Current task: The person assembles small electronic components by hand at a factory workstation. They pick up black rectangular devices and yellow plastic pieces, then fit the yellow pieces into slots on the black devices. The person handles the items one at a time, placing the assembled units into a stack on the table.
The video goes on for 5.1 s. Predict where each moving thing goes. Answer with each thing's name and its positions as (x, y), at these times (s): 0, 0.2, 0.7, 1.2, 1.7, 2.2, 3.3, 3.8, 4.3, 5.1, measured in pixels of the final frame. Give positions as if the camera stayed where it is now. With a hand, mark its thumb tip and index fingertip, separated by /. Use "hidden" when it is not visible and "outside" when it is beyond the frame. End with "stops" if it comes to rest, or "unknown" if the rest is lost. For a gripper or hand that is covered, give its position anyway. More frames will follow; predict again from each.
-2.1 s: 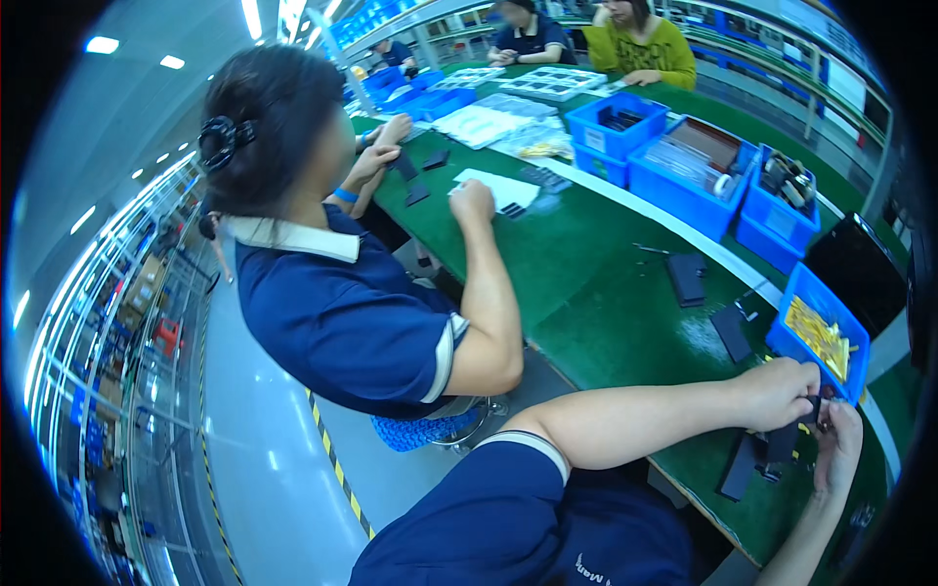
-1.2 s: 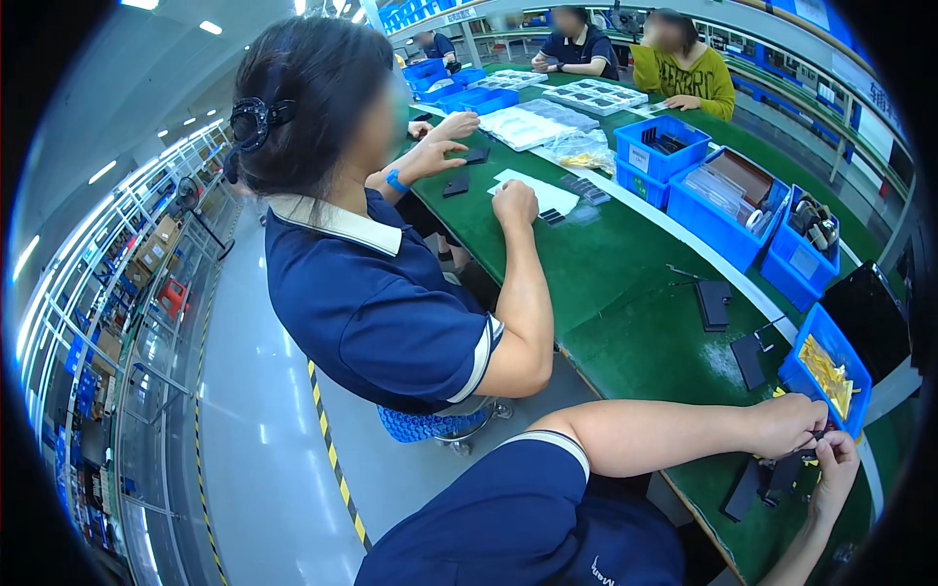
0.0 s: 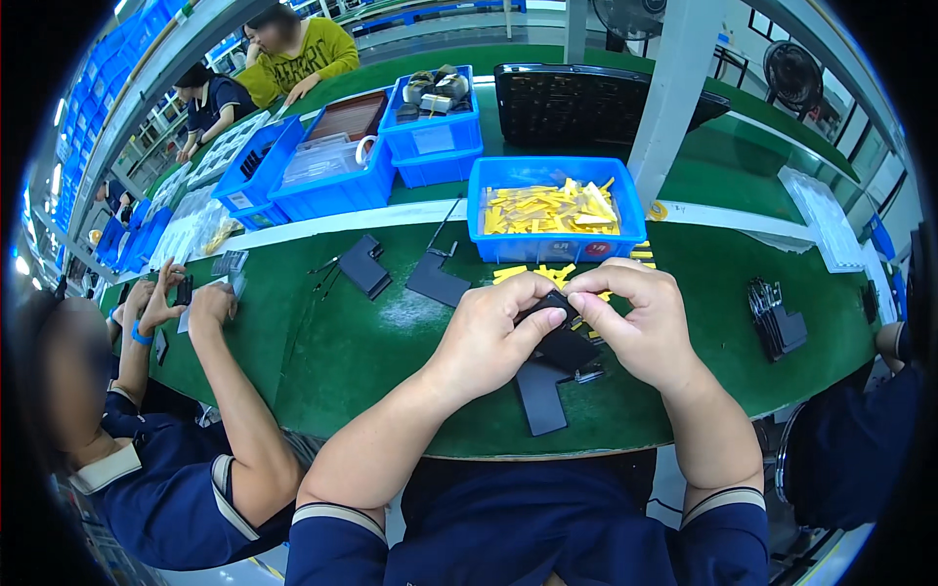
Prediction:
black L-shaped device with cable: (561, 334) (564, 339) (556, 312) (555, 326) (552, 357) (556, 324) stops
left hand: (559, 318)/(553, 301) (561, 319)/(555, 303) (541, 285)/(541, 280) (550, 300)/(547, 294) (557, 326)/(557, 323) (558, 317)/(551, 258) (559, 318)/(544, 303) (555, 321)/(544, 303) (541, 307)/(543, 296) (546, 309)/(545, 299)
right hand: (578, 303)/(580, 295) (577, 304)/(580, 298) (566, 301)/(571, 290) (567, 313)/(576, 303) (564, 332)/(574, 320) (567, 304)/(562, 287) (566, 302)/(561, 294) (563, 304)/(562, 296) stops

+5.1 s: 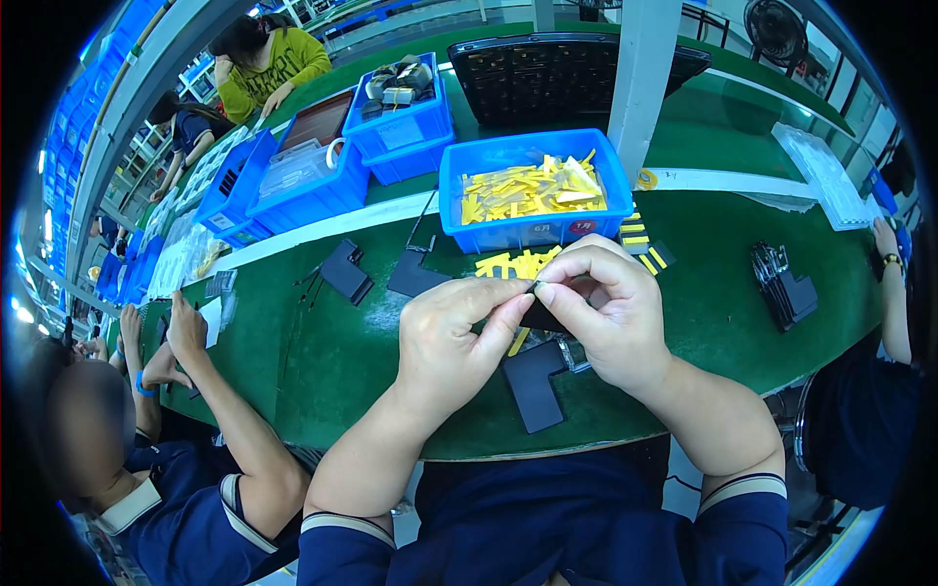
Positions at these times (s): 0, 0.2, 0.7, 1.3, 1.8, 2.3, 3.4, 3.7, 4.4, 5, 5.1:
black L-shaped device with cable: (539, 314) (538, 314) (536, 318) (541, 315) (532, 336) (528, 311) (505, 325) (351, 260) (340, 268) stops
black L-shaped device with cable: (413, 275) (413, 275) (413, 275) (413, 275) (413, 275) (413, 275) (413, 275) (413, 275) (454, 288) (490, 299) (502, 316)
left hand: (525, 301)/(523, 290) (522, 304)/(519, 290) (522, 307)/(518, 294) (518, 306)/(515, 292) (517, 310)/(512, 299) (499, 286)/(497, 282) (487, 283)/(486, 282) (327, 238)/(332, 243) (455, 292)/(400, 258) (498, 277)/(486, 257) (520, 297)/(509, 271)
right hand: (548, 290)/(548, 283) (546, 292)/(546, 286) (546, 297)/(544, 290) (554, 285)/(550, 267) (555, 300)/(545, 286) (563, 273)/(559, 259) (537, 298)/(531, 261) (532, 303)/(526, 259) (535, 319)/(526, 288) (566, 271)/(559, 254) (561, 275)/(556, 261)

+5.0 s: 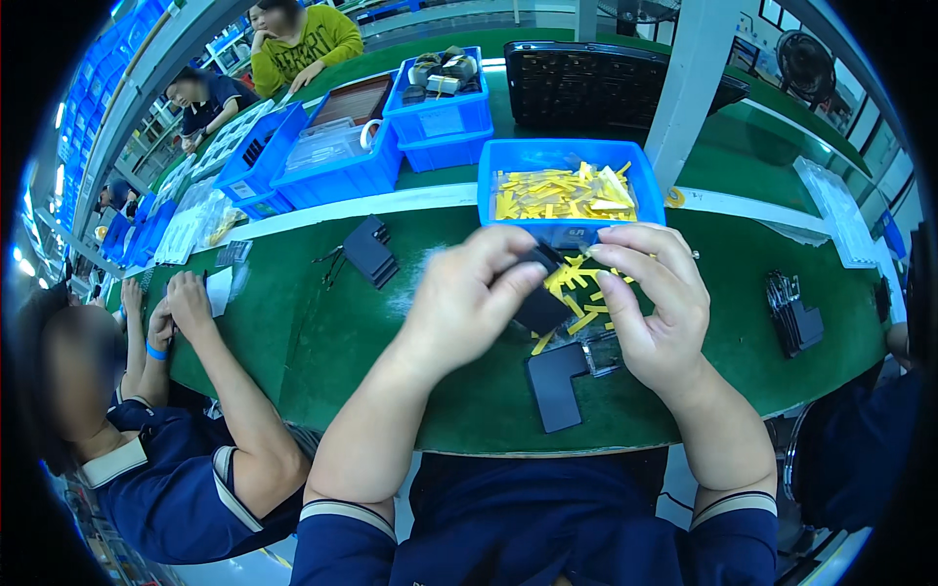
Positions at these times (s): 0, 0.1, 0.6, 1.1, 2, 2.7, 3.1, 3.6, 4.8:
black L-shaped device with cable: (539, 293) (556, 310) (570, 327) (568, 335) (574, 341) (569, 297) (570, 315) (564, 344) (581, 313)
left hand: (534, 274)/(524, 253) (555, 296)/(547, 270) (570, 301)/(562, 276) (564, 307)/(555, 286) (563, 322)/(558, 294) (553, 279)/(550, 268) (566, 293)/(559, 281) (571, 317)/(565, 310) (573, 310)/(561, 289)
right hand: (604, 275)/(601, 258) (598, 279)/(596, 264) (591, 290)/(588, 270) (585, 295)/(582, 288) (599, 310)/(603, 299) (581, 295)/(585, 280) (581, 307)/(590, 297) (577, 319)/(591, 310) (579, 291)/(577, 281)

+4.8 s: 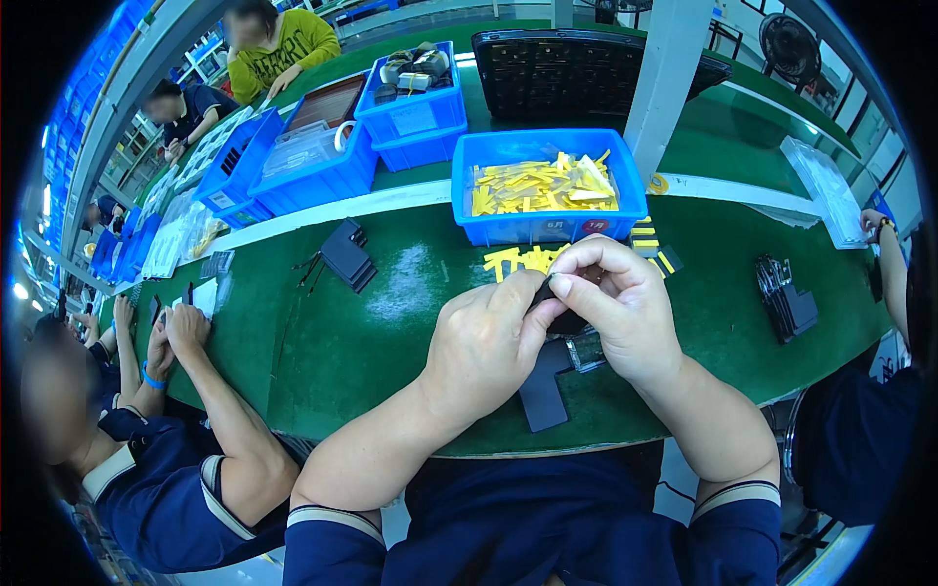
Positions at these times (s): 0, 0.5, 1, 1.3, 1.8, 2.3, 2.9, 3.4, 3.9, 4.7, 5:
black L-shaped device with cable: (557, 311) (561, 307) (554, 307) (558, 300) (556, 307) (544, 327) (543, 311) (373, 238) (350, 245) (331, 231) (328, 253)
left hand: (553, 306)/(540, 285) (544, 293)/(533, 275) (540, 293)/(535, 280) (538, 295)/(531, 281) (524, 291)/(519, 281) (529, 288)/(526, 275) (512, 282)/(514, 278) (351, 217)/(358, 219) (360, 244)/(316, 205) (355, 248)/(308, 190) (565, 356)/(604, 319)
right hand: (557, 286)/(555, 276) (564, 276)/(564, 271) (560, 283)/(559, 276) (567, 277)/(565, 271) (568, 284)/(561, 255) (573, 290)/(571, 278) (576, 281)/(573, 267) (556, 294)/(554, 237) (556, 293)/(553, 260) (645, 197)/(643, 190) (645, 215)/(658, 212)

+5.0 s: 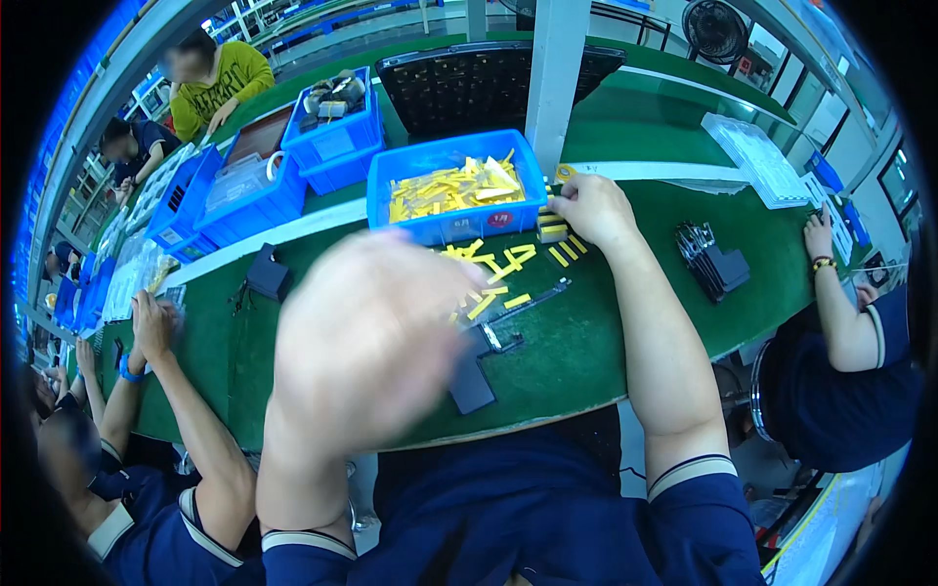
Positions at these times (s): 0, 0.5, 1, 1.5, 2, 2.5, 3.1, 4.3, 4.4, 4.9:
stack of black devices with cables: (715, 265) (715, 265) (694, 247) (703, 259) (660, 338) (609, 390) (440, 343) (467, 354) (468, 355) (469, 364)
left hand: (451, 326)/(472, 285) outside unknown
right hand: (554, 203)/(569, 199) (629, 217)/(639, 202) (684, 272)/(712, 232) (691, 293)/(720, 240) (657, 370)/(674, 308) (610, 413)/(637, 345) (573, 404)/(573, 346) (650, 334)/(644, 319) (658, 325)/(652, 312) (567, 230)/(572, 222)

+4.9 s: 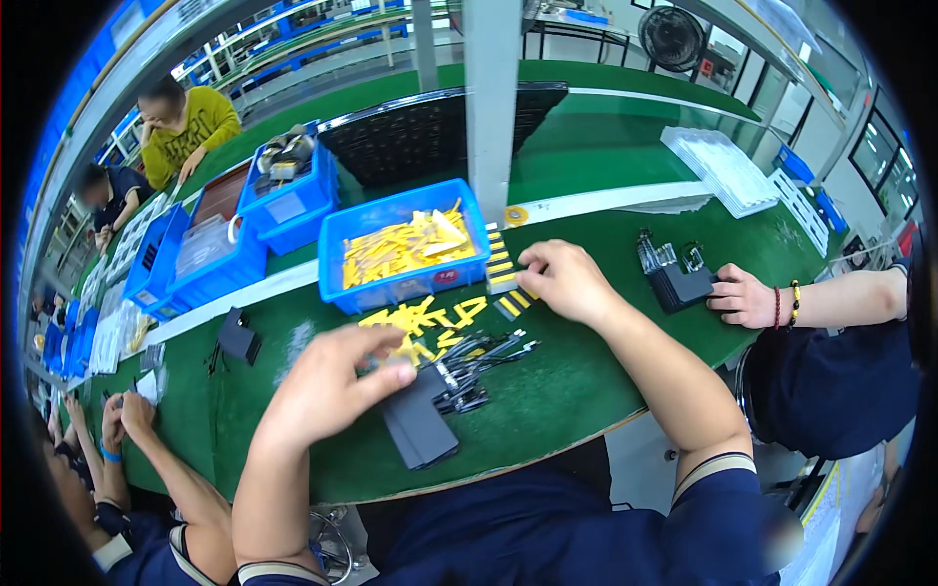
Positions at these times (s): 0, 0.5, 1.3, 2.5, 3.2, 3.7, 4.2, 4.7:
black L-shaped device with cable: hidden hidden hidden (417, 362) (401, 356) (399, 352) (389, 340) (387, 350)
yellow and black striped tape strip: (498, 256) (511, 230) (451, 260) (436, 303) (423, 356) (413, 358) (415, 384) (444, 367)
left hand: (410, 372)/(397, 341) (381, 309)/(384, 301) (390, 335)/(385, 322) (406, 346)/(405, 318) (406, 349)/(399, 317) (405, 338)/(389, 304) (393, 338)/(379, 302) (403, 357)/(381, 306)
right hand: (521, 278)/(527, 267) (521, 247)/(533, 246) (425, 278)/(429, 264) (421, 314)/(416, 298) (415, 323)/(412, 306) (432, 320)/(411, 309) (404, 353)/(403, 342) (409, 354)/(404, 342)

